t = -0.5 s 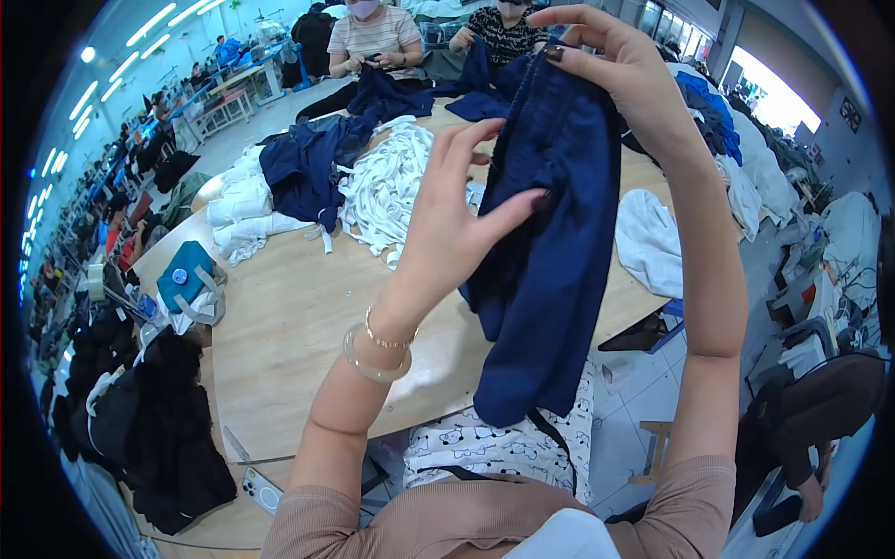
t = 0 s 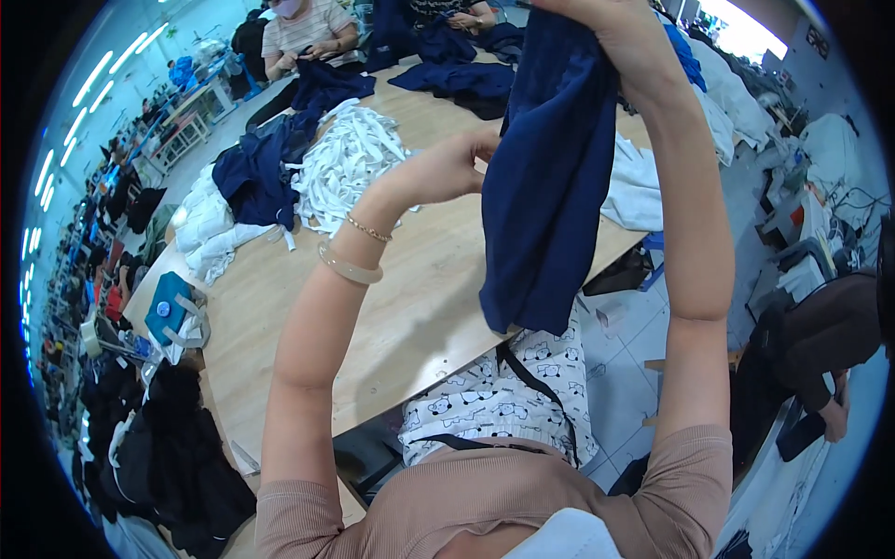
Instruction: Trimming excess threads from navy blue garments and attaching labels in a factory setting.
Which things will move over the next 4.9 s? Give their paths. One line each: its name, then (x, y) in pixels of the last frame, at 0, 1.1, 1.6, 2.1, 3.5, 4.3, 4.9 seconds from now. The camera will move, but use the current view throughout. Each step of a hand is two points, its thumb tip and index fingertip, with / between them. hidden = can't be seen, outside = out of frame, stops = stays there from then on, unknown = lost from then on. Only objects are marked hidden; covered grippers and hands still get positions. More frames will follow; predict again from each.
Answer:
navy blue garment: (548, 175) (470, 287) (472, 293) (469, 291) (451, 280) (467, 302) (469, 304)
loose white thread: hidden (477, 312) (482, 318) (456, 289) hidden (478, 268) (505, 281)
left hand: (508, 184)/(519, 161) (458, 330)/(459, 316) (474, 334)/(464, 321) (450, 307)/(458, 289) (420, 220)/(438, 216) (456, 289)/(462, 271) (446, 300)/(458, 284)
right hand: outside (493, 311)/(489, 300) (518, 304)/(513, 303) (499, 319)/(494, 315) (481, 223)/(471, 228) (492, 263)/(491, 257) (610, 212)/(603, 210)

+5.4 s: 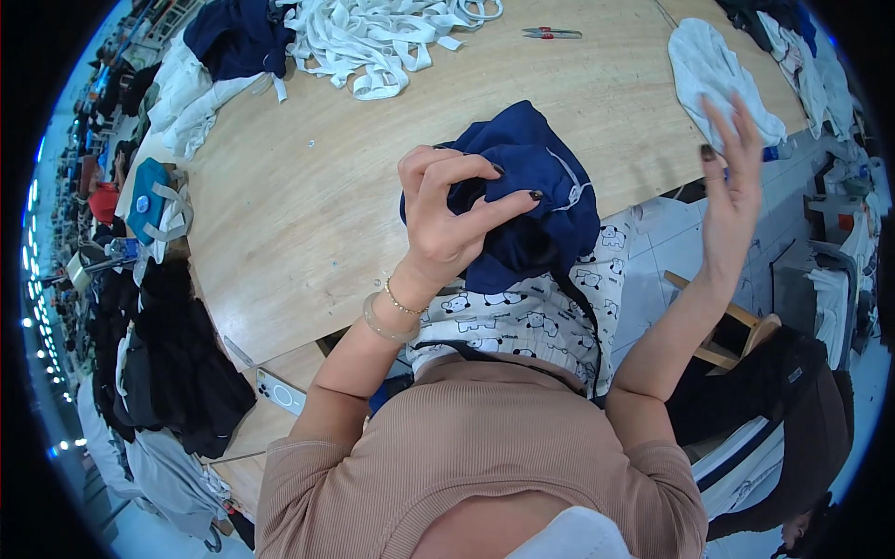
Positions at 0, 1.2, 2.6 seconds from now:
navy blue garment: (523, 196) (521, 199) (517, 213)
loose white thread: (573, 187) (636, 163) (552, 179)
left hand: (491, 205)/(527, 197) (538, 211)/(543, 166) (557, 208)/(558, 226)
right hand: (703, 151)/(698, 112) (706, 131)/(705, 125) (577, 195)/(569, 183)

